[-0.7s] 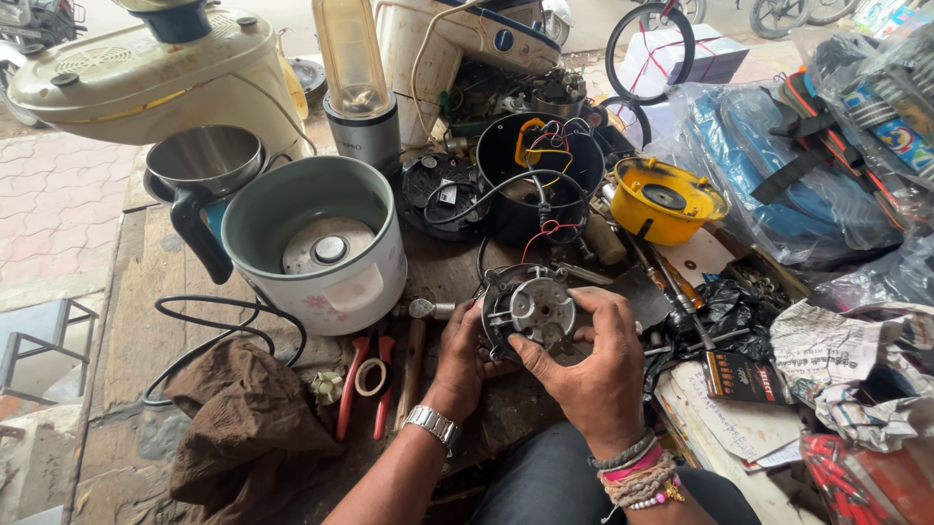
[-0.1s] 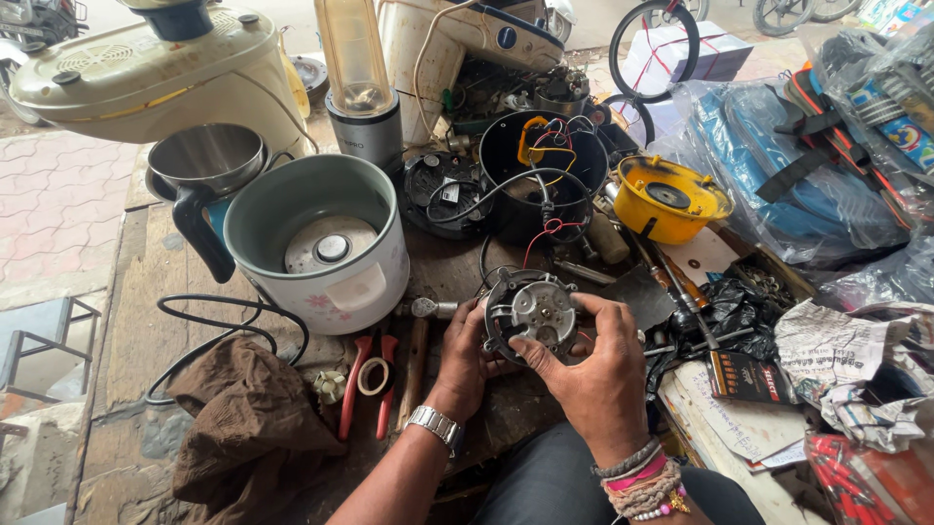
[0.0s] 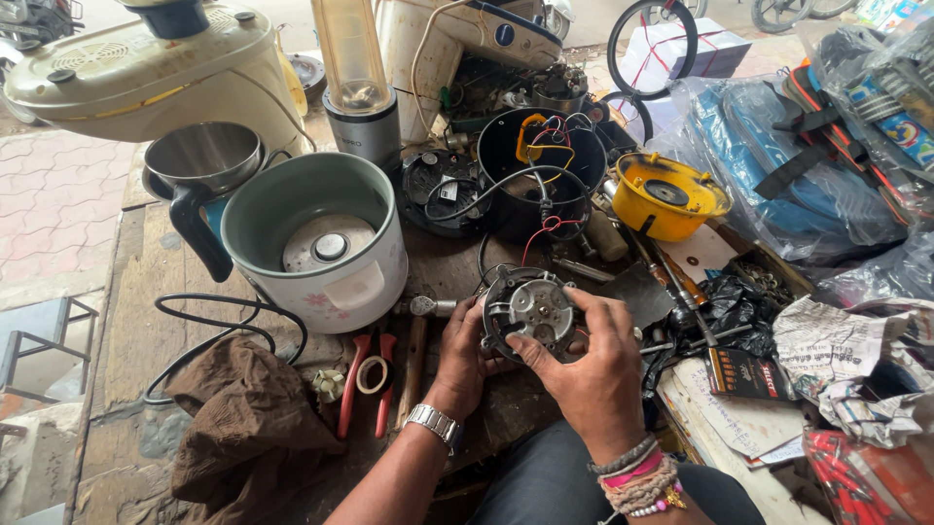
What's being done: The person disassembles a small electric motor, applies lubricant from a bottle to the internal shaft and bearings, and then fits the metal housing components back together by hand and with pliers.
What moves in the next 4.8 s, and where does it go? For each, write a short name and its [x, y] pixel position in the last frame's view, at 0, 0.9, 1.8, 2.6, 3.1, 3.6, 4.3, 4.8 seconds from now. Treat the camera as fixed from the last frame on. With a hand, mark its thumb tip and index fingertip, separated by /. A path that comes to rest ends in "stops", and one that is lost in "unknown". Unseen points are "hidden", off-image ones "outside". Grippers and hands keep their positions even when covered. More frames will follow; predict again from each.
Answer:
small electric motor with silver end housing: [530, 314] [528, 309] [522, 308] [521, 295] [516, 278] [512, 275] stops
steel punch rod: [585, 270] [585, 270] [585, 270] [585, 270] [585, 270] [585, 270] [583, 267] [586, 296]
left hand: [479, 301]/[495, 295] [472, 300]/[508, 296] [477, 296]/[502, 292] [471, 276]/[510, 298] [467, 257]/[507, 282] stops
right hand: [513, 340]/[568, 291] [512, 336]/[565, 283] [539, 326]/[567, 278] [631, 298]/[630, 283] [563, 298]/[564, 273] [538, 308]/[552, 262] [596, 288]/[592, 260] [596, 276]/[603, 270]

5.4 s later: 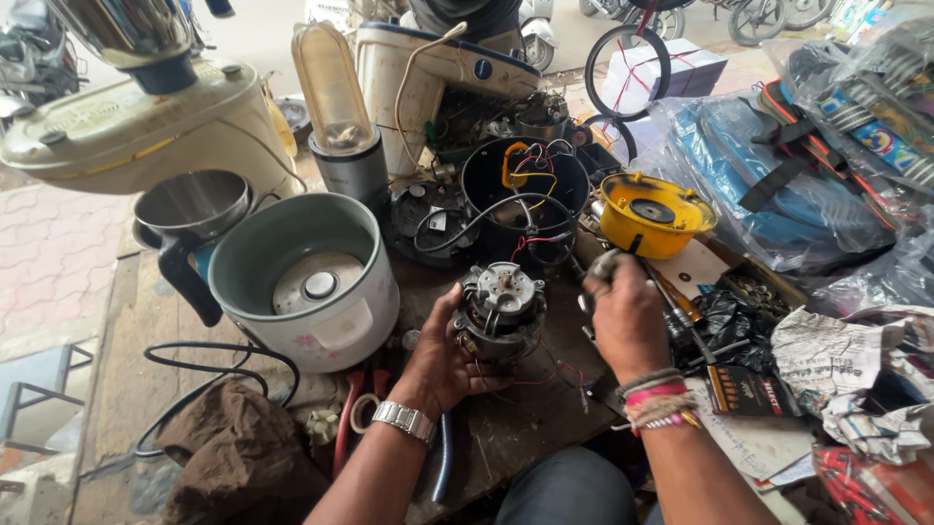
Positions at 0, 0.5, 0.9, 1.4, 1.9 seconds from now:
small electric motor with silver end housing: [501, 309] [502, 320] [502, 315] [502, 314] [512, 326]
steel punch rod: [597, 276] [586, 271] [620, 262] [597, 323] [620, 323]
left hand: [451, 289]/[491, 313] [458, 298]/[500, 323] [450, 298]/[495, 321] [454, 299]/[495, 321] [463, 307]/[497, 324]
right hand: [587, 277]/[595, 272] [571, 263]/[588, 251] [584, 268]/[592, 259] [602, 331]/[601, 312] [521, 362]/[534, 265]

